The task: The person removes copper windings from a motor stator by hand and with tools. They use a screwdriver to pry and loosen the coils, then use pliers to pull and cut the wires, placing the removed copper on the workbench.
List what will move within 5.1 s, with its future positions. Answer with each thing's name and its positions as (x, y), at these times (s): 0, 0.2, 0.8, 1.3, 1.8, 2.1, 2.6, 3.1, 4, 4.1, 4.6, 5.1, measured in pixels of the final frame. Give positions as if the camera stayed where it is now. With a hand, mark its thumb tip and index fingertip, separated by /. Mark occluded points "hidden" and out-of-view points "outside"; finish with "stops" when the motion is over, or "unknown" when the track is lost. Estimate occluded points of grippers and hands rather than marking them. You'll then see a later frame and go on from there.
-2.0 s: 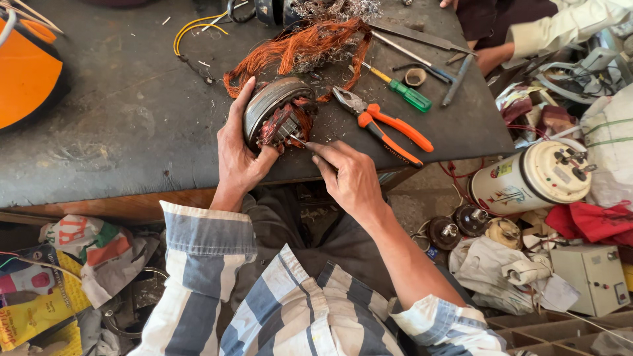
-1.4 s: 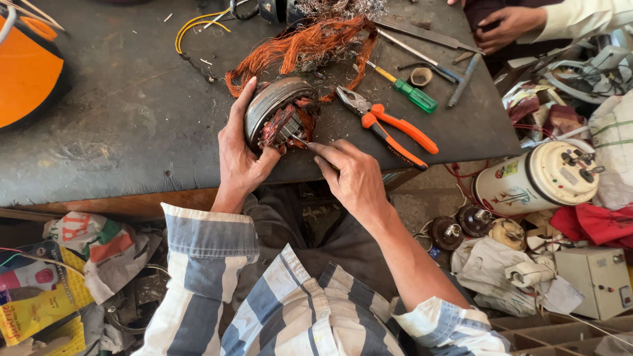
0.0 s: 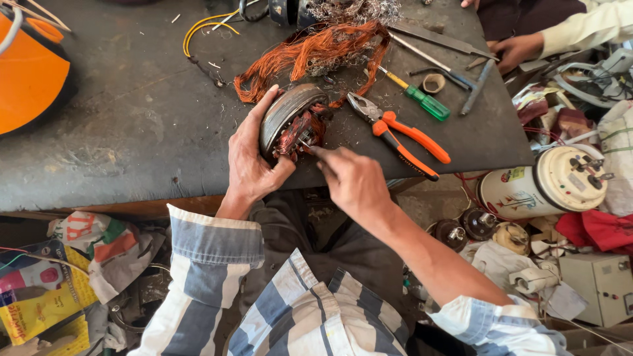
round metal motor stator: (295, 123) (293, 124) (293, 124) (289, 124) (287, 127) (283, 133) (281, 147) (279, 145) (291, 160) (291, 160) (287, 155) (286, 155)
yellow-handled screwdriver: (313, 150) (323, 156) (319, 152) (319, 156) (331, 176) (314, 173) (296, 192) (325, 209) (311, 188) (311, 188) (328, 198) (309, 185)
left hand: (283, 156)/(274, 86) (284, 158)/(276, 88) (284, 159)/(274, 87) (280, 156)/(271, 88) (279, 158)/(261, 83) (274, 164)/(260, 88) (259, 165)/(271, 95) (260, 161)/(260, 104) (285, 181)/(274, 125) (284, 182)/(274, 125) (279, 177)/(268, 120) (279, 176)/(266, 120)
right hand: (321, 165)/(314, 148) (322, 160)/(314, 146) (327, 155)/(320, 149) (324, 157)/(321, 152) (319, 169)/(324, 161) (318, 172)/(333, 172) (297, 191)/(315, 192) (322, 213)/(324, 199) (318, 203)/(313, 188) (319, 202)/(313, 188) (320, 200)/(317, 184) (318, 200)/(311, 184)

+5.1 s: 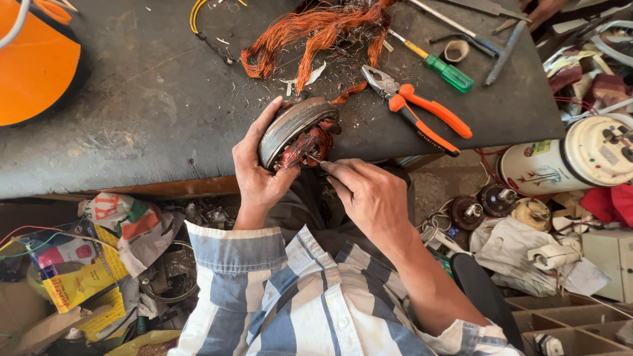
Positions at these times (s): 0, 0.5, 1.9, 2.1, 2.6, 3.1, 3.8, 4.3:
yellow-handled screwdriver: (322, 164) (321, 163) (315, 163) (332, 168) (326, 156) (393, 99) (360, 86) (360, 86)
left hand: (292, 155)/(277, 98) (291, 156)/(275, 100) (273, 151)/(268, 89) (281, 153)/(278, 92) (288, 155)/(275, 94) (290, 155)/(275, 90) stops
right hand: (332, 179)/(325, 163) (333, 182)/(328, 165) (317, 162)/(322, 158) (333, 172)/(340, 154) (326, 161)/(333, 144) (393, 102)/(395, 82) (310, 155)/(313, 140) (311, 150)/(316, 137)

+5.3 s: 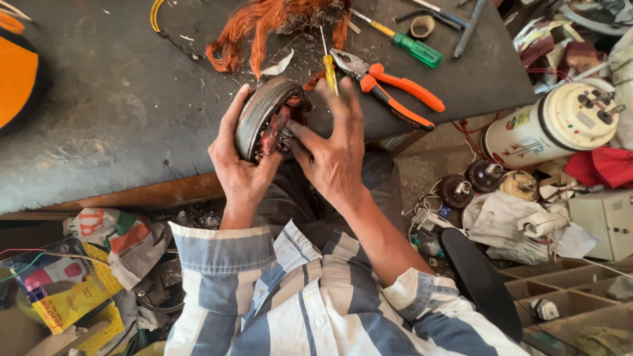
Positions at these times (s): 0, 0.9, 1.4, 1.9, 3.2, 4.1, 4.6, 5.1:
round metal motor stator: (270, 119) (266, 118) (262, 105) (302, 107) (318, 101) (311, 100) (312, 92) (297, 82)
looped copper wire coil: hidden hidden (291, 114) (291, 114) (275, 50) (212, 40) (211, 92) (169, 151)
thick bundle of copper wire: (267, 16) (267, 16) (267, 16) (267, 16) (267, 16) outside outside outside
left hand: (271, 148)/(246, 86) (264, 144)/(235, 86) (250, 123)/(232, 60) (319, 141)/(256, 76) (317, 33)/outside outside (142, 59)/(141, 43) (301, 105)/outside
right hand: (294, 144)/(293, 128) (294, 137)/(292, 127) (316, 143)/(316, 124) (302, 157)/(314, 108) (364, 75)/(345, 75) (360, 77)/(341, 77) (361, 60)/(342, 63) (320, 23)/(305, 37)

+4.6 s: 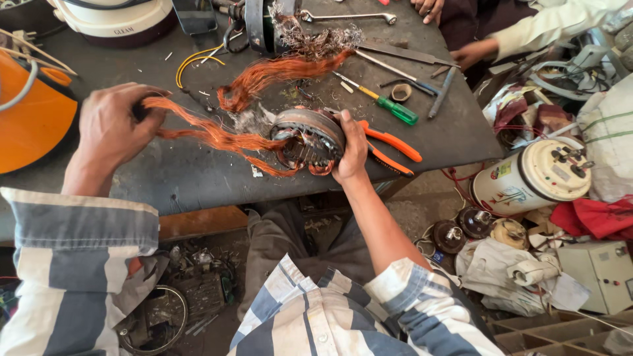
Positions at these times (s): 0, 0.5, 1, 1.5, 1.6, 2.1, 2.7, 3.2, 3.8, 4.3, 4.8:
round metal motor stator: (309, 139) (296, 131) (294, 132) (298, 133) (300, 133) (299, 134) (303, 138) (303, 137) (303, 136) (307, 139) (303, 132)
orange-handled pliers: (374, 140) (374, 140) (360, 134) (397, 153) (386, 183) (312, 196) (316, 193) (317, 192) (316, 199) stops
looped copper wire coil: (220, 136) (185, 194) stops
left hand: (164, 108)/(164, 95) (298, 151)/(278, 64) (301, 157)/(273, 80) (293, 171)/(281, 78) (288, 170)/(285, 80) (283, 167)/(284, 83) (285, 172)/(290, 90) (285, 168)/(290, 86) (282, 170)/(289, 90) (290, 172)/(299, 94) (289, 166)/(291, 80)
right hand: (352, 114)/(336, 116) (317, 84)/(304, 94) (360, 153)/(365, 120) (400, 170)/(389, 152) (392, 211)/(375, 186) (334, 214)/(297, 193) (326, 215)/(305, 190) (329, 228)/(325, 210) (336, 218)/(314, 205) (324, 235)/(317, 220) (324, 232)/(322, 197)

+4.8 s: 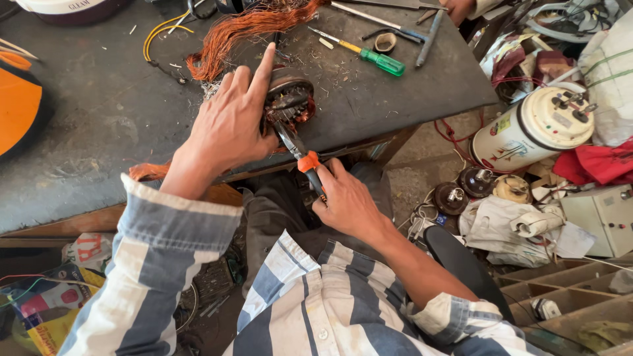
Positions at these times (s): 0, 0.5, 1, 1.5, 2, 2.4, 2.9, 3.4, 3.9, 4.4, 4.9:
round metal motor stator: (285, 97) (282, 101) (282, 101) (283, 108) (281, 90) (281, 89) (276, 86) (279, 96) (273, 96) (282, 94) (285, 94)
orange-handled pliers: (311, 166) (289, 176) (371, 151) (368, 86) stops
looped copper wire coil: (150, 171) (150, 171) (150, 171) (150, 171) (261, 143) (263, 141) (260, 149) (277, 165) (278, 162) stops
left hand: (275, 136)/(264, 40) (269, 145)/(257, 49) (272, 149)/(258, 51) (278, 147)/(256, 50) (283, 100)/(261, 39) (280, 100)/(257, 38) (278, 97)/(254, 35) (275, 99)/(254, 37) (274, 95)/(249, 35) (281, 94)/(259, 34) (284, 97)/(264, 33)
right hand: (320, 202)/(315, 167) (301, 214)/(283, 186) (370, 187)/(362, 164) (297, 144)/(304, 122) (293, 124)/(299, 113) (292, 126)/(296, 116) (285, 105)/(292, 99) (283, 116)/(290, 102) (285, 110)/(289, 97) (293, 117)/(298, 92) (290, 104)/(294, 88)

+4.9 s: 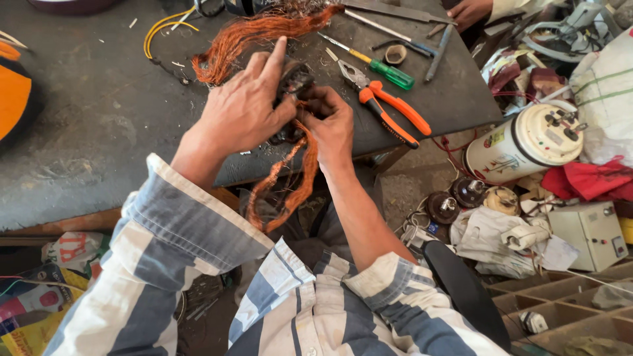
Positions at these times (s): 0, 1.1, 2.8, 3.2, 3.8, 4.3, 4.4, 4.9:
round metal motor stator: (290, 99) (284, 100) (233, 97) (251, 102) (249, 96) stops
looped copper wire coil: (289, 173) (311, 171) (470, 242) (454, 237) (457, 226) (461, 214) (453, 217) (425, 211)
left hand: (290, 103)/(273, 37) (271, 98)/(255, 35) (207, 101)/(207, 47) (276, 105)/(265, 60) outside (449, 238)/(431, 235) (433, 215)/(421, 207) (407, 176)/(409, 172)
right hand: (294, 109)/(299, 93) (321, 117)/(322, 99) (507, 205)/(518, 195) (470, 199)/(480, 185) (459, 191)/(465, 178) (451, 193)/(454, 184) (451, 193)/(455, 184) (421, 217)/(423, 202)

